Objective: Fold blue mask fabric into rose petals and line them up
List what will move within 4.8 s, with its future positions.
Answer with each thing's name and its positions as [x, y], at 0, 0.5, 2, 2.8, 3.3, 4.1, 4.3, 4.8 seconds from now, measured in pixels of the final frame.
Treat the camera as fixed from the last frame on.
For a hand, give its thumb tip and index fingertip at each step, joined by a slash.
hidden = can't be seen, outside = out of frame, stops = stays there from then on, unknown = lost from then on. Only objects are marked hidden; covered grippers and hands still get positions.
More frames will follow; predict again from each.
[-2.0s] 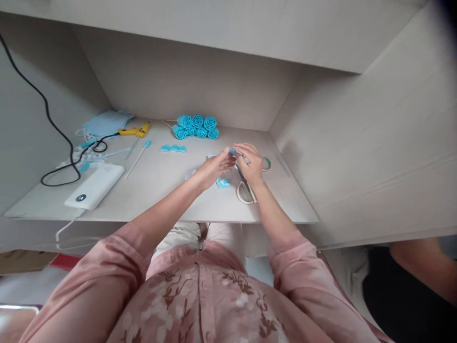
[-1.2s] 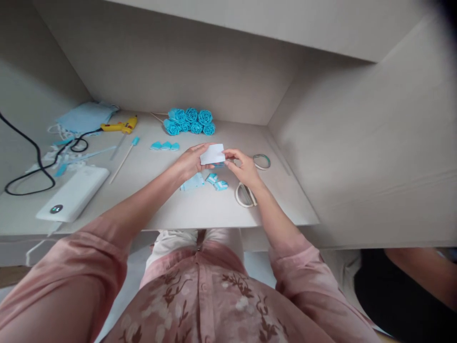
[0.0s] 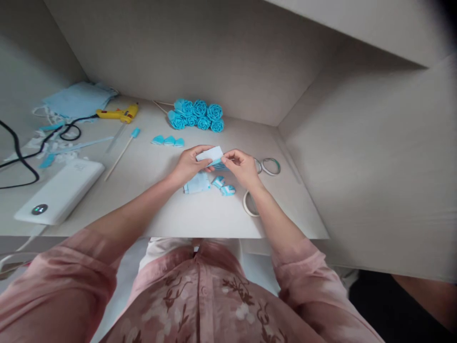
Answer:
blue and white mask fabric piece: [210, 155] [213, 156] [217, 155] [222, 164] [194, 128] [216, 152] stops
left hand: [216, 160]/[215, 148] [216, 158]/[216, 147] [217, 158]/[212, 168] [224, 170]/[214, 176] [185, 130]/[187, 134] [218, 155]/[215, 159] [215, 154]/[212, 159] [215, 154]/[214, 153]
right hand: [222, 158]/[223, 160] [223, 159]/[224, 154] [227, 153]/[227, 140] [222, 158]/[222, 143] [230, 154]/[234, 134] [219, 165]/[214, 166] [216, 166]/[213, 167] [217, 164]/[217, 164]

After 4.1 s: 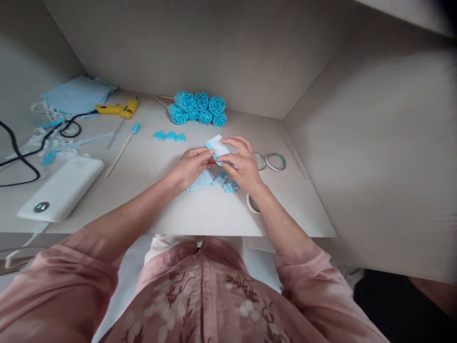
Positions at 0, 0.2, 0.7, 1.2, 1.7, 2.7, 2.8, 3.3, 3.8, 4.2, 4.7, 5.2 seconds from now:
blue and white mask fabric piece: [217, 149] [215, 150] [215, 149] [215, 149] [219, 150] [223, 150] [223, 151] [219, 163] [218, 162] [216, 160] [219, 158] [221, 156]
left hand: [219, 151]/[216, 156] [217, 150]/[214, 156] [216, 150]/[215, 149] [218, 155]/[218, 147] [222, 157]/[219, 149] [217, 152]/[217, 157] [217, 153]/[217, 159] [218, 158]/[215, 165] [220, 156]/[216, 163] [218, 154]/[214, 159] [218, 155]/[215, 159] [222, 157]/[216, 164]
right hand: [220, 162]/[215, 163] [217, 163]/[215, 164] [218, 161]/[218, 161] [222, 155]/[222, 157] [222, 154]/[223, 141] [219, 159]/[221, 156] [222, 155]/[221, 155] [225, 157]/[220, 157] [227, 160]/[219, 160] [227, 156]/[220, 155] [217, 161]/[221, 165] [221, 158]/[225, 164]

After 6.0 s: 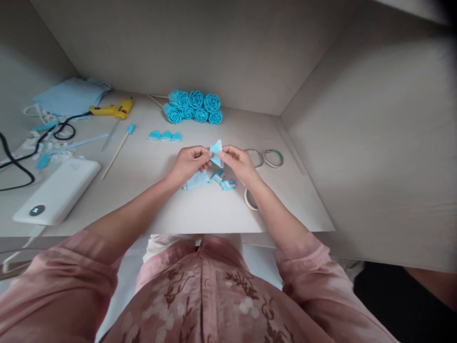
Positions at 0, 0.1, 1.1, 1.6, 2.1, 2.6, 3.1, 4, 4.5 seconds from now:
right hand: [218, 152]/[218, 158] [217, 155]/[219, 159] [217, 155]/[219, 159] [220, 150]/[218, 153] [223, 147]/[219, 143] [217, 154]/[216, 143] [216, 159]/[212, 153] [217, 155]/[216, 144] [216, 157]/[213, 147]

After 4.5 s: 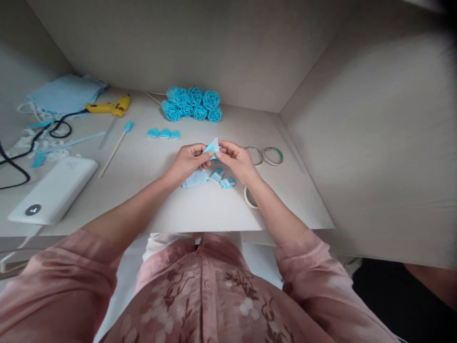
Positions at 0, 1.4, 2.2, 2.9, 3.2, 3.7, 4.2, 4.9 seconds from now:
left hand: [218, 154]/[209, 160] [212, 145]/[208, 158] [219, 155]/[210, 160] [219, 157]/[212, 164] [219, 156]/[212, 161] [219, 154]/[213, 160] [218, 155]/[211, 159] [214, 157]/[210, 160]
right hand: [215, 154]/[213, 144] [214, 155]/[211, 148] [216, 151]/[217, 156] [216, 153]/[216, 152] [220, 153]/[211, 154] [221, 152]/[211, 153] [215, 152]/[218, 156] [250, 126]/[246, 134]

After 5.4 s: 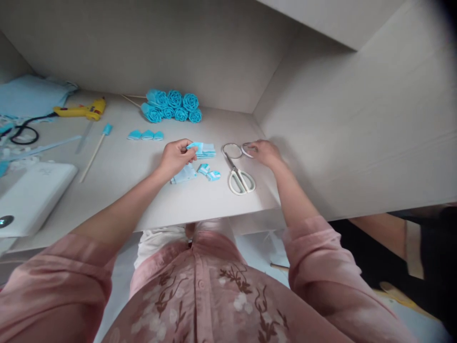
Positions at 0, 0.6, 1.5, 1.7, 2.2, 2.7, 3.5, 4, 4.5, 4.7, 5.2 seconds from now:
blue and white mask fabric piece: [195, 148] [209, 164] [205, 163] [203, 163] [199, 158] [193, 144] [191, 143] [195, 144] [199, 147] stops
white tape roll with green core: [249, 150] [214, 159] [210, 148] [210, 150] [207, 145] [198, 137] [196, 134] [192, 132] [195, 135] [196, 136] [201, 136]
white-handled scissors: [238, 175] [238, 175] [238, 175] [238, 175] [238, 175] [237, 173] [259, 146] [221, 144] [217, 141] [218, 143] [222, 141]
left hand: [200, 149]/[196, 152] [213, 165]/[208, 170] [209, 165]/[206, 168] [207, 164]/[204, 167] [203, 158]/[200, 162] [194, 144]/[192, 149] [193, 144]/[192, 149] [195, 143]/[195, 149] [200, 147]/[200, 152] stops
right hand: [247, 150]/[247, 149] [226, 162]/[223, 163] [229, 159]/[226, 161] [231, 158]/[229, 159] [243, 172]/[244, 162] [238, 179]/[239, 169] [263, 150]/[240, 135] [212, 150]/[217, 136] [208, 148]/[212, 135] [207, 149]/[211, 138] [212, 147]/[212, 140]

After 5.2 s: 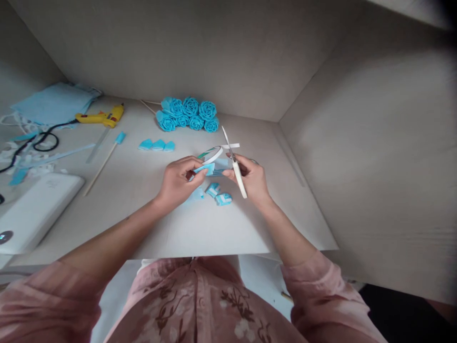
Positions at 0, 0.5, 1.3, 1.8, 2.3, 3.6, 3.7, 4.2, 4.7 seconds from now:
blue and white mask fabric piece: [206, 169] [201, 165] [207, 172] [203, 167] [192, 156] [194, 156] [194, 156] [197, 158] [197, 159]
white tape roll with green core: [211, 156] [205, 152] [211, 157] [209, 156] [200, 146] [257, 165] [251, 169] stops
white-handled scissors: [235, 164] [235, 164] [232, 165] [234, 165] [257, 162] [264, 222] stops
small white tape piece: hidden hidden hidden [231, 146] [259, 138] [254, 198] [254, 198] [252, 196] [250, 195]
left hand: [207, 169]/[205, 176] [202, 165]/[201, 171] [208, 172]/[206, 178] [203, 168]/[200, 174] [192, 157]/[188, 164] [197, 156]/[194, 159] [197, 156]/[194, 159] [199, 158]/[194, 163] [200, 158]/[195, 165]
right hand: [222, 170]/[225, 158] [221, 172]/[228, 153] [222, 172]/[225, 162] [223, 170]/[228, 166] [247, 168]/[248, 155] [251, 174]/[249, 176] [250, 176]/[247, 175] [255, 201]/[251, 199] [257, 198]/[253, 198]

